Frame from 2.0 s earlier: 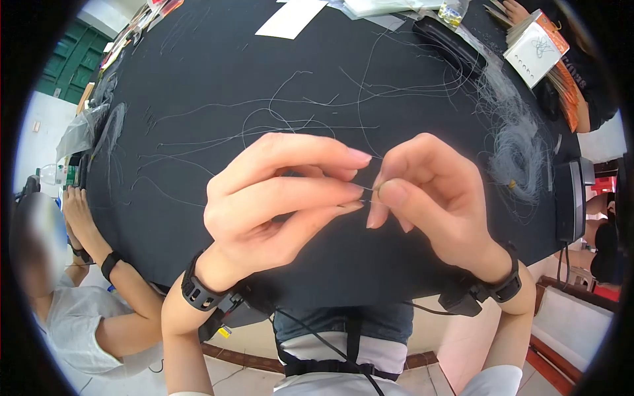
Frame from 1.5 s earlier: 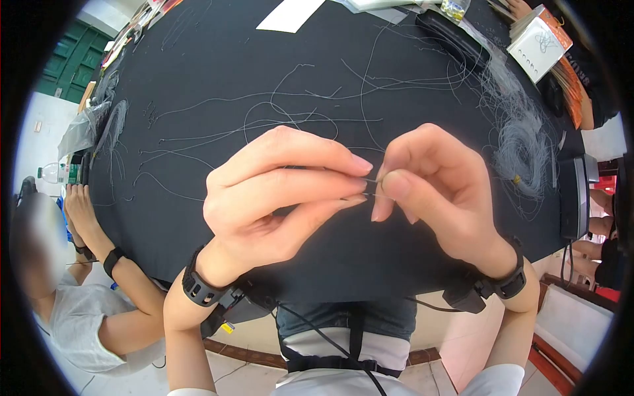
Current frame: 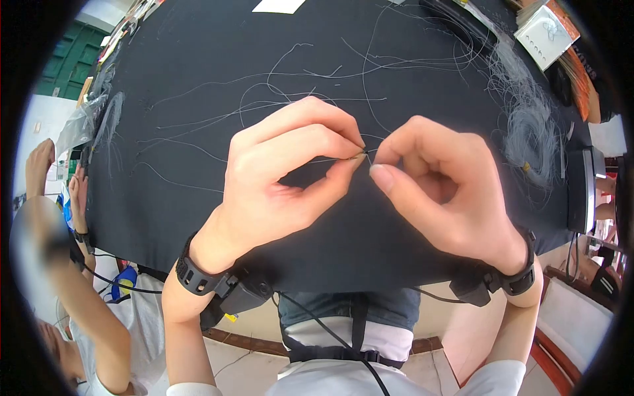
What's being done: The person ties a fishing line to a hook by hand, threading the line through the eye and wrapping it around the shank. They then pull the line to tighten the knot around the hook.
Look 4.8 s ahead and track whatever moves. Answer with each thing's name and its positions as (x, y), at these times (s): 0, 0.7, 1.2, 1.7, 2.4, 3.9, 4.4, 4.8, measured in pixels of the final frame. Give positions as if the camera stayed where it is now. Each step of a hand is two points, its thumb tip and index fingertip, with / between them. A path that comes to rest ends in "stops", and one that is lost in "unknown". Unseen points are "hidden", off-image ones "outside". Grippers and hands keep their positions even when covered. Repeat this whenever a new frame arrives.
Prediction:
small dark fishing hook: (365, 152) (373, 171) (353, 131) (375, 175) (379, 167) (385, 179) (382, 172) (369, 148)
thin gray fishing line: (369, 160) (374, 159) (359, 145) (374, 169) (377, 161) (384, 165) (379, 160) (369, 161)
left hand: (339, 161)/(352, 153) (346, 176)/(360, 170) (332, 141)/(344, 133) (359, 176)/(362, 173) (355, 169)/(365, 162) (364, 181)/(369, 176) (358, 174)/(368, 169) (346, 152)/(354, 144)
right hand: (386, 176)/(392, 174) (389, 150)/(394, 149) (376, 170)/(383, 167) (384, 166)/(389, 168) (379, 157)/(378, 157) (395, 145)/(389, 150) (381, 150)/(382, 149) (381, 187)/(383, 182)

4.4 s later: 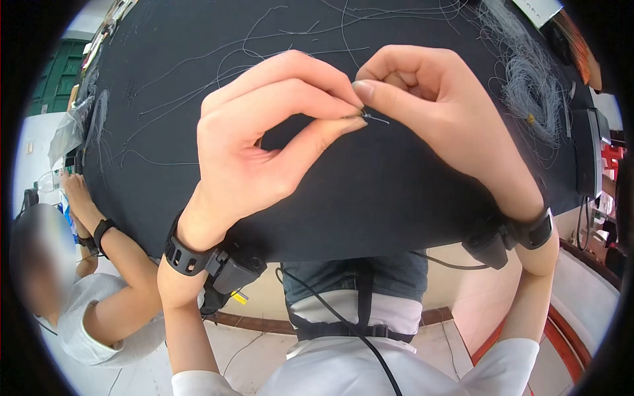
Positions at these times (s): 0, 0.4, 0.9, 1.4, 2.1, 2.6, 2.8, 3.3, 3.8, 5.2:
small dark fishing hook: (364, 114) (346, 90) (368, 123) (365, 117) (324, 64) (298, 52) (320, 70) (340, 98) (341, 105) (333, 79)
thin gray fishing line: (361, 104) (348, 104) (365, 104) (361, 101) (352, 40) (352, 19) (386, 67) (403, 51) (418, 47) (370, 80)
left hand: (337, 120)/(345, 111) (321, 98)/(328, 87) (344, 127)/(350, 120) (337, 121)/(348, 115) (316, 68)/(322, 66) (290, 55)/(301, 57) (310, 74)/(318, 73) (331, 101)/(335, 100) (336, 109)/(338, 109) (315, 94)/(317, 86)
right hand: (363, 93)/(365, 95) (365, 131)/(368, 128) (369, 79)/(370, 86) (365, 82)/(360, 85) (382, 18)/(387, 28) outside/(405, 8) outside outside outside (385, 36)/(369, 40)

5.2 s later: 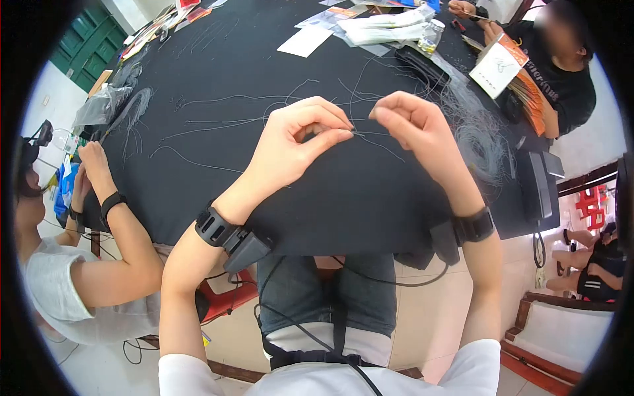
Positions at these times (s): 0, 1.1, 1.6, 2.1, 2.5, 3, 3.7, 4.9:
small dark fishing hook: (354, 131) (360, 144) (359, 145) (360, 149) (360, 147) (351, 132) (360, 157) (353, 143)
thin gray fishing line: (371, 134) (360, 141) (359, 142) (359, 143) (359, 143) (354, 137) (360, 150) (355, 146)
left hand: (344, 136)/(346, 133) (350, 151)/(355, 142) (349, 150)/(354, 141) (351, 152)/(354, 145) (349, 150)/(354, 143) (337, 138)/(345, 130) (348, 159)/(351, 155) (343, 149)/(345, 144)
right hand: (380, 113)/(372, 115) (366, 143)/(370, 144) (366, 143)/(367, 144) (366, 144)/(368, 147) (366, 144)/(368, 145) (366, 149)/(368, 147) (370, 142)/(371, 141) (367, 151)/(370, 151)

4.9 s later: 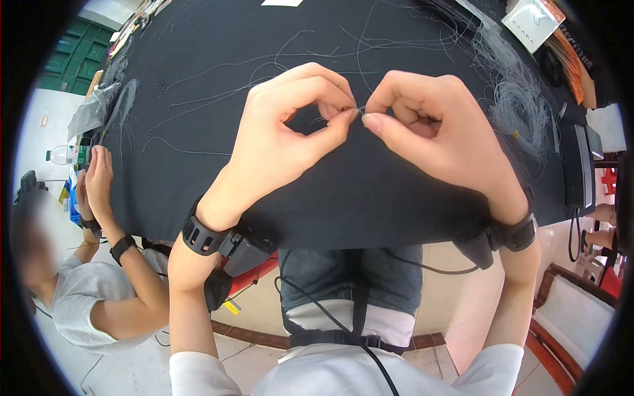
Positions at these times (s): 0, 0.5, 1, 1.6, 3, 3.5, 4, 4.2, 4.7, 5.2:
small dark fishing hook: (359, 109) (368, 125) (358, 106) (365, 117) (365, 116) (374, 129) (376, 131) (362, 105) (332, 70) (314, 60)
thin gray fishing line: (362, 114) (366, 113) (359, 109) (365, 112) (365, 109) (373, 117) (373, 116) (368, 99) (359, 64) (377, 48)
left hand: (345, 117)/(347, 111) (354, 131)/(356, 125) (346, 115)/(349, 105) (353, 123)/(355, 118) (349, 121)/(353, 113) (359, 132)/(361, 128) (360, 136)/(366, 127) (350, 114)/(349, 106) (324, 75)/(330, 74) (307, 63)/(312, 65)
right hand: (379, 121)/(383, 119) (377, 105)/(378, 101) (372, 119)/(374, 114) (374, 108)/(373, 112) (376, 107)/(378, 110) (379, 98)/(380, 109) (376, 100)/(377, 103) (376, 90)/(380, 94) (390, 57)/(392, 68) (460, 22)/(453, 29)

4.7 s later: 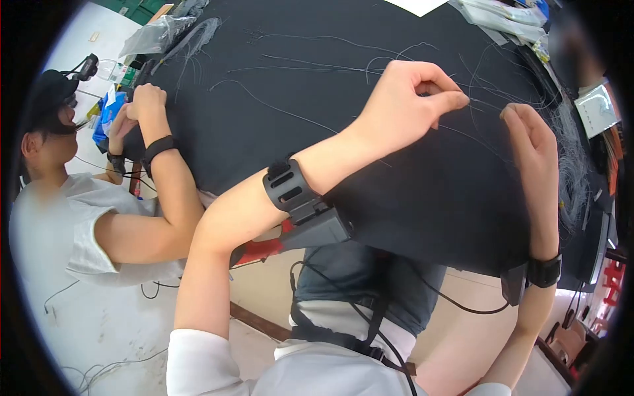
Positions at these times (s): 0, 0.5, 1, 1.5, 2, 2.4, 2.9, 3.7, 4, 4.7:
small dark fishing hook: (469, 99) (450, 80) (433, 61) (369, 9) hidden hidden hidden hidden (479, 133) (476, 133)
thin gray fishing line: (486, 104) (499, 95) (500, 94) (452, 55) (402, 26) (482, 97) (513, 133) (490, 142) (476, 137) (452, 126)
left hand: (462, 100)/(463, 100) (446, 81)/(443, 83) (430, 60)/(427, 61) (367, 9)/(361, 11) outside (431, 14)/(438, 12) (514, 157)/(511, 158) (482, 148)/(475, 151) (475, 136)/(472, 141) (469, 103)/(472, 103)
right hand: (510, 110)/(503, 117) (558, 102)/(552, 106) (578, 112)/(575, 117) (542, 98)/(536, 109) (533, 106)/(526, 121) (539, 103)/(523, 101) (524, 109)/(499, 93) (505, 139)/(503, 105) (488, 143)/(489, 131) (484, 141)/(485, 132)

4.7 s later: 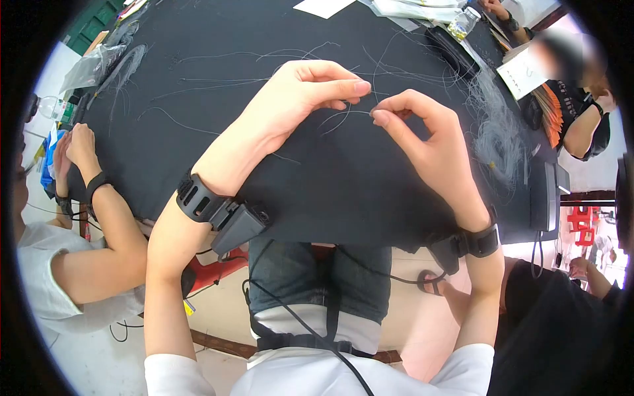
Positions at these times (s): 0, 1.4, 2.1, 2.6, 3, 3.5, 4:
small dark fishing hook: (372, 114) (387, 100) (382, 102) (379, 108) (377, 107) (381, 109) (383, 106)
thin gray fishing line: (347, 113) (381, 97) (378, 99) (346, 127) (347, 127) (348, 126) (379, 105)
left hand: (360, 87)/(366, 87) (380, 98)/(384, 114) (376, 99)/(375, 109) (373, 101)/(370, 112) stops
right hand: (381, 119)/(382, 110) (394, 103)/(394, 96) (390, 106)/(389, 98) (388, 109)/(387, 104) (386, 114)/(386, 105) (390, 113)/(388, 104) (393, 110)/(391, 103)

